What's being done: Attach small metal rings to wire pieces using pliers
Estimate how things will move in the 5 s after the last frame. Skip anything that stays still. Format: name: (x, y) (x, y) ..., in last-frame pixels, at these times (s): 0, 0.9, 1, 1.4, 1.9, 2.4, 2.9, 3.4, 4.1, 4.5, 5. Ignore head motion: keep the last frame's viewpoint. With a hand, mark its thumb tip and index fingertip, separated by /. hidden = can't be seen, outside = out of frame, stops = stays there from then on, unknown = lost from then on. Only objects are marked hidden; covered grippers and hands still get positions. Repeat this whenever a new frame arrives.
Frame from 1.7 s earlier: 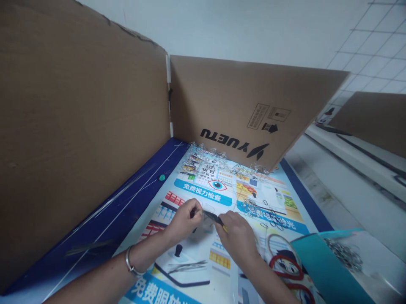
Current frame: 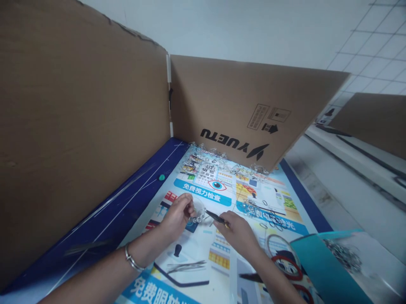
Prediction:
wire piece with silver beads: (200, 219) (206, 236) (206, 236) (205, 234) (205, 237) (205, 239) (204, 243) (202, 236) (200, 236) (201, 235) (200, 218)
left hand: (193, 197)/(190, 203) (206, 220)/(202, 223) (205, 219)/(203, 222) (203, 214)/(201, 219) (205, 219)/(205, 218) (209, 223)/(203, 224) (209, 219)/(205, 223) (205, 212)/(201, 217) (206, 215)/(207, 219) (203, 209)/(203, 215) (199, 204)/(198, 209)
right hand: (217, 222)/(222, 229) (216, 219)/(214, 217) (214, 220)/(215, 224) (213, 223)/(214, 223) (213, 226)/(215, 225) (212, 229)/(213, 224) (211, 227)/(211, 224) (210, 233)/(210, 233) (209, 229)/(212, 233) (209, 228)/(210, 230) (217, 221)/(216, 221)

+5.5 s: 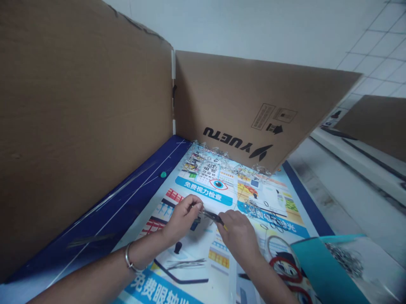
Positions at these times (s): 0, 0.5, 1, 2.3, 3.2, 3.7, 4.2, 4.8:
black pliers with yellow handles: (216, 219) (216, 220) (217, 221) (217, 223) (217, 224) (228, 221) (223, 222) (221, 222)
wire piece with silver beads: (202, 219) (201, 218) (201, 220) (200, 223) (199, 231) (189, 234) (192, 244) (190, 245)
left hand: (201, 204)/(202, 209) (200, 205)/(203, 210) (200, 206)/(204, 212) (201, 204)/(202, 210) (203, 205)/(200, 211) (201, 207)/(195, 210) (201, 217)/(197, 218) (199, 215)/(196, 219)
right hand: (219, 221)/(220, 222) (218, 222)/(219, 225) (216, 224)/(218, 229) (215, 227)/(221, 235) (215, 230)/(225, 239) (230, 223)/(235, 225) (226, 224)/(228, 226) (233, 227)/(229, 229)

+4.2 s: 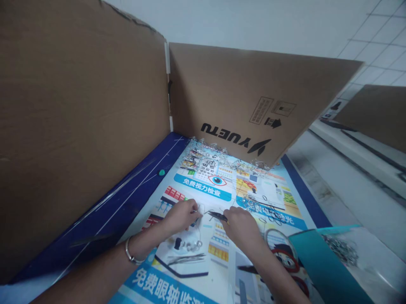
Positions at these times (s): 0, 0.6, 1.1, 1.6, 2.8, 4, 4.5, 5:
black pliers with yellow handles: (221, 217) (220, 218) (217, 219) hidden (209, 215) (211, 214) (211, 212) (217, 208)
wire piece with silver beads: (192, 239) (190, 240) (189, 237) (185, 238) (185, 236) (184, 236) (185, 230) (186, 226)
left hand: (199, 213)/(196, 214) (198, 211)/(195, 215) (197, 208)/(196, 215) (196, 209)/(195, 216) (196, 209)/(194, 215) (203, 211)/(203, 214) (200, 203)/(200, 209) (199, 201)/(196, 206)

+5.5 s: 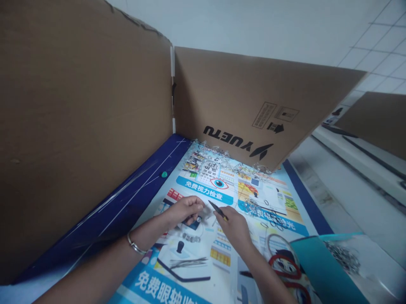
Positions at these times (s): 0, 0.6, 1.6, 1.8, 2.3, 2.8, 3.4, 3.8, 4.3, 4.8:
wire piece with silver beads: (190, 232) (189, 229) (194, 225) (194, 225) (194, 227) stops
left hand: (203, 206)/(203, 209) (201, 201)/(201, 204) (203, 206)/(201, 200) (203, 209)/(200, 201) (203, 210)/(200, 210) (205, 211)/(201, 213) (202, 208)/(199, 211) stops

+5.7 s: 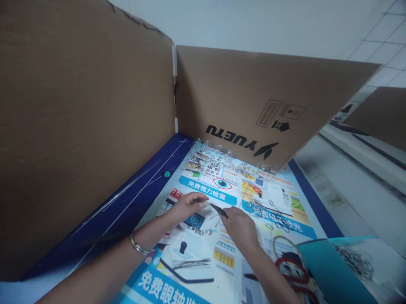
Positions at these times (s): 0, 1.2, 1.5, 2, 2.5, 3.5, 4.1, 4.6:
left hand: (206, 204)/(208, 200) (203, 203)/(203, 205) (204, 204)/(204, 206) (204, 205)/(203, 208) (204, 205)/(203, 209) (203, 206)/(204, 209) (202, 205)/(203, 209) (204, 207)/(205, 211)
right hand: (224, 214)/(224, 215) (222, 215)/(219, 213) (221, 217)/(221, 214) (224, 221)/(224, 222) (224, 220)/(225, 221) (225, 221)/(225, 222) (230, 218)/(231, 220) (223, 221)/(224, 222)

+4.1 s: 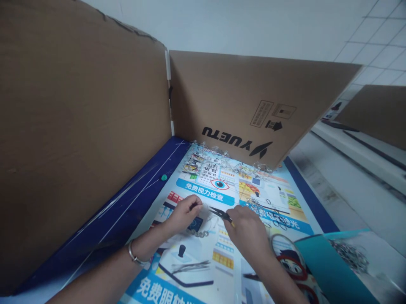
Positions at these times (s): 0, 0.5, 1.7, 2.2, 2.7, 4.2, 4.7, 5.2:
black pliers with yellow handles: (224, 215) (216, 219) (216, 218) (218, 220) stops
left hand: (200, 207)/(200, 210) (202, 209)/(202, 213) (203, 210)/(204, 216) stops
right hand: (228, 219)/(228, 220) (221, 222)/(222, 223) (225, 223)/(224, 225) (228, 224)/(227, 225) (224, 223)/(224, 224) (219, 224)/(222, 225) stops

